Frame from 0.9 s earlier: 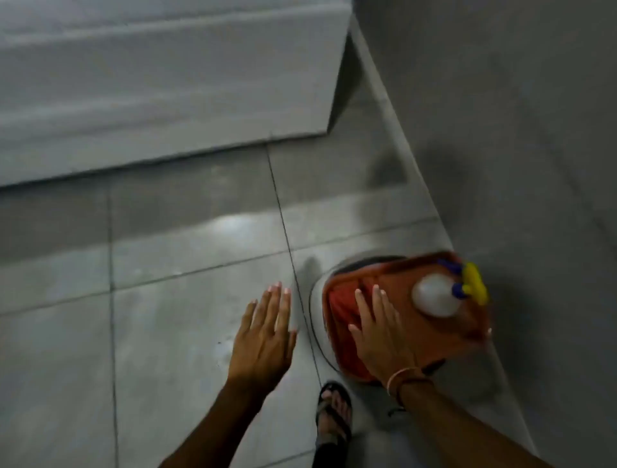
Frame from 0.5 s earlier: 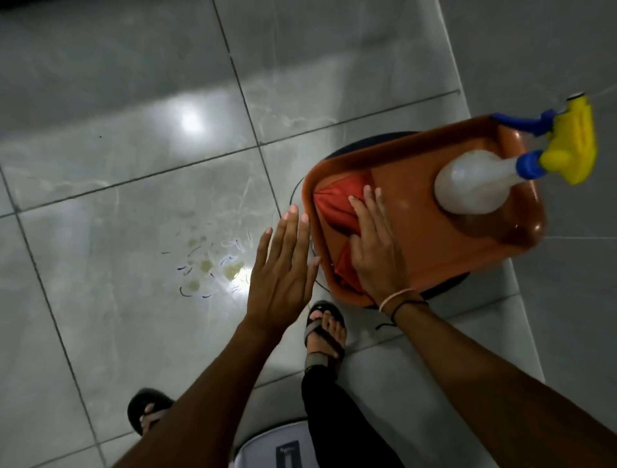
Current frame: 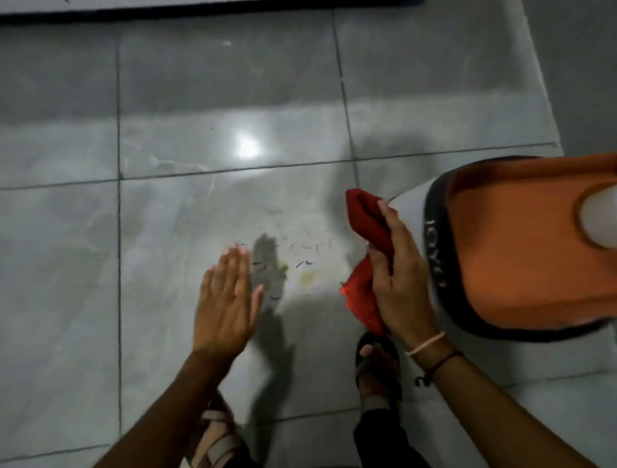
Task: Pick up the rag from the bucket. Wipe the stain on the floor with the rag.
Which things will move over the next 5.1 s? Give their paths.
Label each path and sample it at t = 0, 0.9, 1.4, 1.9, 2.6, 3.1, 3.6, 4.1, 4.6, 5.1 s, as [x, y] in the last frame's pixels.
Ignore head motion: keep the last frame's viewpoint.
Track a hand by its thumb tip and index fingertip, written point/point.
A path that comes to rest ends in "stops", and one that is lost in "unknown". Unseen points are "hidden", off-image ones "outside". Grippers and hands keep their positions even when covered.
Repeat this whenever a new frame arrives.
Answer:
red rag: [368, 256] [241, 315] [285, 204] [260, 229] [322, 235] [310, 252] [256, 347] [300, 300] [294, 198] [315, 201]
left hand: [258, 286]/[239, 253] [189, 307]/[175, 286] stops
right hand: [378, 249]/[384, 203] [240, 326]/[221, 310] [273, 204]/[276, 182] [256, 237]/[243, 217] [310, 238]/[320, 214] [309, 259]/[303, 233] [263, 360]/[237, 353] [294, 315]/[285, 288] [285, 198]/[289, 175] [313, 206]/[310, 183]

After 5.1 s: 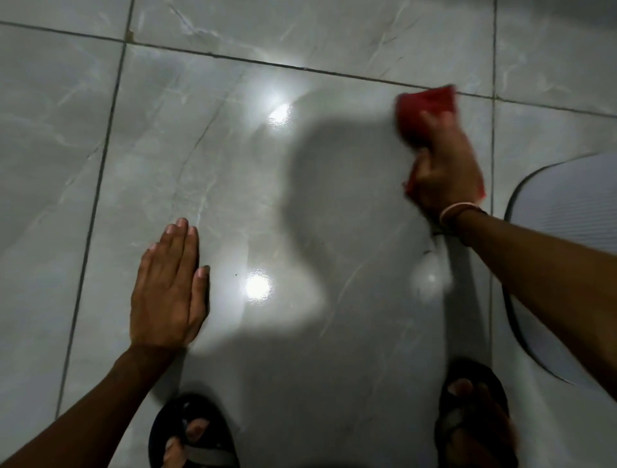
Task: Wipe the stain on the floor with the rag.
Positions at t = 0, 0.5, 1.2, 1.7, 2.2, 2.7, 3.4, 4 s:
red rag: [436, 143] [306, 368] [339, 347] [347, 184] [363, 169] [346, 109] [416, 212] [605, 331]
left hand: [198, 269]/[184, 230] [198, 266]/[186, 228] [199, 265]/[185, 227] [199, 266]/[186, 227] [199, 267]/[186, 228] [200, 268]/[187, 230] [199, 270]/[185, 232] [379, 389]/[311, 265]
right hand: [426, 153]/[431, 113] [311, 384]/[279, 374] [346, 365]/[312, 359] [327, 191]/[335, 155] [349, 177]/[347, 140] [335, 131]/[331, 82] [407, 231]/[403, 189] outside/[576, 226]

